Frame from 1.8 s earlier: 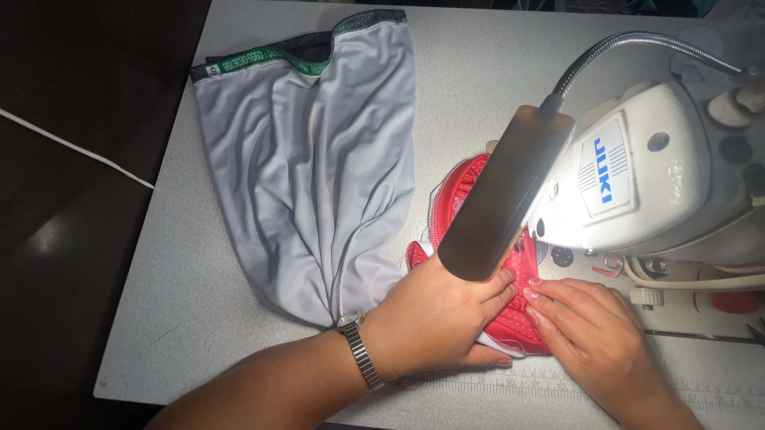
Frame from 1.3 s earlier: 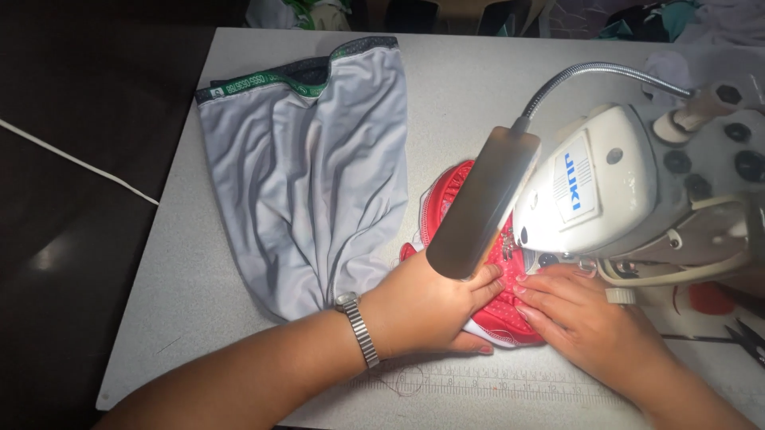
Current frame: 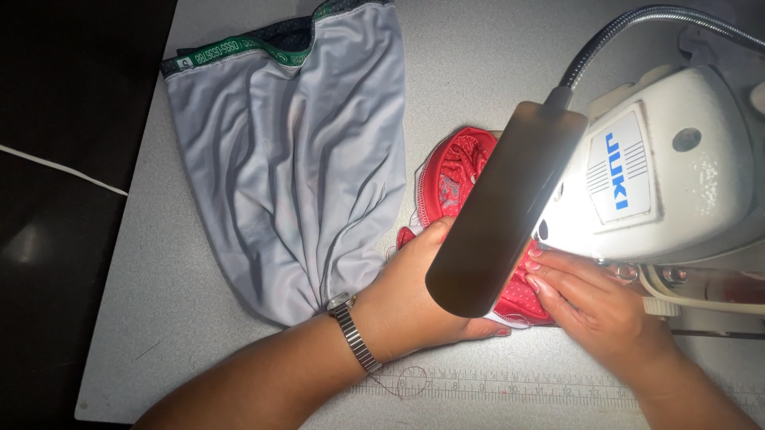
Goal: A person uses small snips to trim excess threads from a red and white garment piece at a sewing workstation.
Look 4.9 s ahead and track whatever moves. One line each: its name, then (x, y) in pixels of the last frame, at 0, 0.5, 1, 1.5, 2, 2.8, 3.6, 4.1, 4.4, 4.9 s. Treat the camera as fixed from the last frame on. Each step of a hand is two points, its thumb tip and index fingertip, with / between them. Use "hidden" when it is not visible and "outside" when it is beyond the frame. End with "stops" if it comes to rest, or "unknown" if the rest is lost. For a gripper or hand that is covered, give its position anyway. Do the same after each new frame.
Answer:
left hand: (507, 337)/(485, 226) (503, 327)/(488, 217) (499, 332)/(506, 269) (504, 327)/(508, 231) (503, 323)/(508, 225) (499, 322)/(496, 236) (501, 323)/(501, 236) (501, 326)/(502, 255) (499, 323)/(507, 253) (499, 323)/(506, 245)
right hand: (541, 285)/(536, 272) (540, 285)/(543, 265) (544, 286)/(536, 267) (543, 281)/(537, 262) stops

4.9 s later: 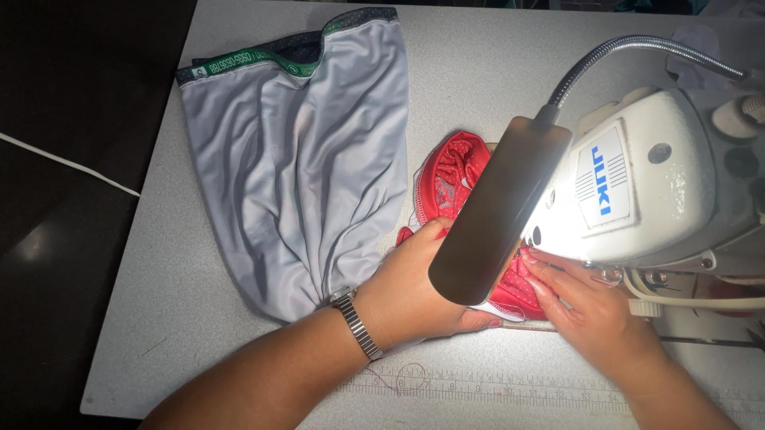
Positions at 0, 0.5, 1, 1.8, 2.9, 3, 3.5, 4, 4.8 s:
red and white garment: (330, 195) (338, 194) (347, 184) (349, 186) (347, 186) (350, 189) (351, 201) stops
left hand: (495, 323)/(502, 249) (452, 279)/(441, 224) (514, 317)/(495, 250) (502, 315)/(515, 257) (501, 300)/(494, 244) (510, 293)/(498, 274) (522, 367)/(523, 290) (519, 366)/(514, 298) (521, 381)/(526, 286)
right hand: (539, 281)/(529, 263) (553, 281)/(535, 259) (528, 311)/(536, 304) (532, 298)/(533, 280) (525, 296)/(529, 283) (527, 298)/(526, 283) (546, 334)/(542, 320) (543, 321)/(539, 313) (540, 323)/(534, 314)

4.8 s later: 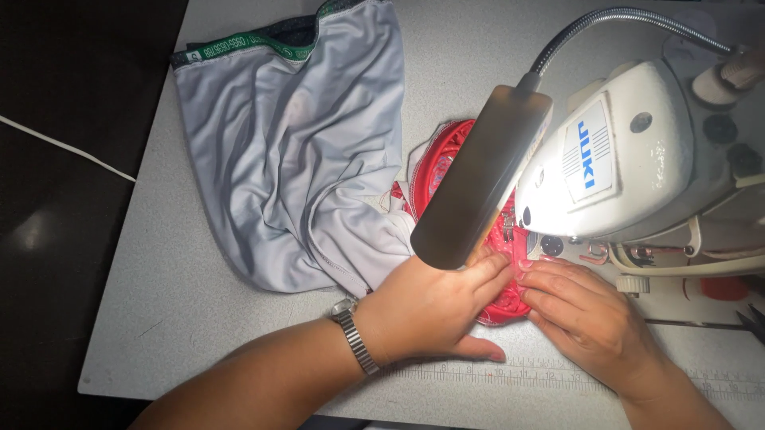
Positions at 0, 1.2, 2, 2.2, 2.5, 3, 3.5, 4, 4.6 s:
left hand: (507, 362)/(514, 269) (505, 336)/(500, 255) (487, 313)/(491, 303) (505, 336)/(486, 307) (506, 343)/(489, 302) (502, 334)/(501, 269) (524, 319)/(511, 340) (487, 319)/(514, 289) (490, 345)/(495, 300)
right hand: (528, 305)/(522, 296) (528, 290)/(520, 280) (524, 325)/(523, 314) (525, 322)/(521, 312) (526, 315)/(522, 305) (529, 296)/(517, 283) (528, 302)/(524, 292) (528, 330)/(530, 319) (526, 318)/(524, 309)

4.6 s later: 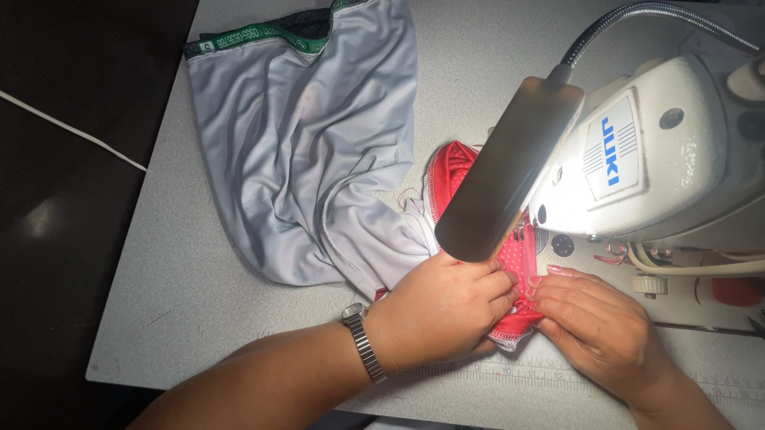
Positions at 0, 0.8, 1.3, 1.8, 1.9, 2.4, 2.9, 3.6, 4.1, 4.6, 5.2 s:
left hand: (498, 342)/(505, 297) (497, 313)/(503, 267) (523, 375)/(572, 351) (506, 333)/(518, 298) (509, 348)/(513, 299) (500, 331)/(503, 290) (510, 314)/(515, 262) (505, 301)/(512, 299) (497, 297)/(497, 309) (491, 278)/(497, 289) (500, 293)/(499, 298)
right hand: (536, 316)/(534, 307) (537, 291)/(530, 280) (547, 326)/(536, 299) (548, 318)/(540, 314) (545, 317)/(541, 313) (547, 300)/(536, 299) (543, 286)/(528, 281) (550, 322)/(541, 317) (546, 311)/(538, 310) (542, 298)/(533, 292) (545, 294)/(533, 285)

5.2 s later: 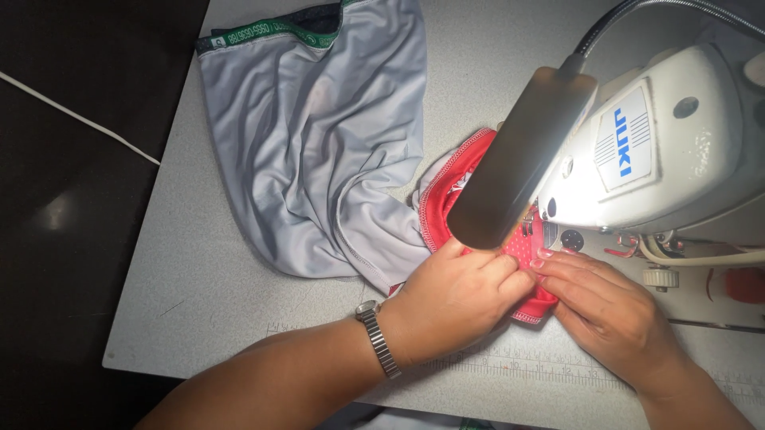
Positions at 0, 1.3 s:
left hand: (508, 286)/(507, 291) (510, 309)/(514, 277)

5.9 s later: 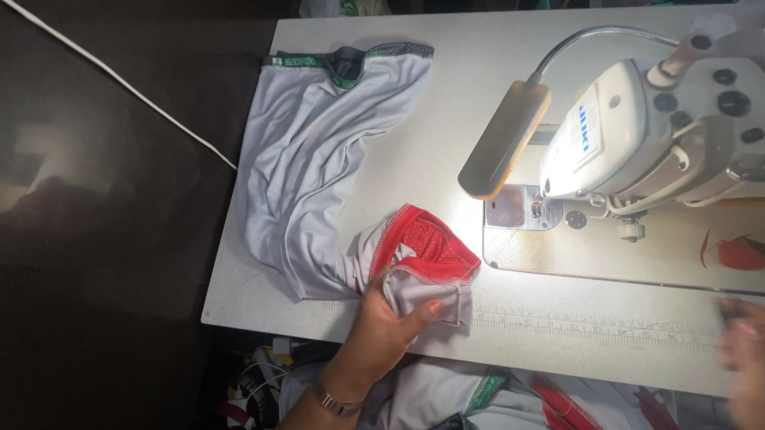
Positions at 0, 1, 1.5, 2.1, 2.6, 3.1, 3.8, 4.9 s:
small black thread snips: (729, 314) (488, 316) (476, 304) (477, 303) (467, 299) (504, 346) (484, 329) (515, 274)
left hand: (439, 302)/(429, 261) (441, 293)/(432, 260) (443, 297)/(428, 257) (441, 295)/(432, 260) (446, 297)/(424, 266) (460, 329)/(459, 334) (458, 326)/(464, 338) (421, 234)/(430, 252)
right hand: (717, 322)/(678, 297) (479, 324)/(471, 309) (469, 312)/(464, 304) (473, 310)/(466, 303) (470, 306)/(462, 311) (513, 358)/(501, 354) (492, 343)/(497, 358) (492, 301)/(494, 300)

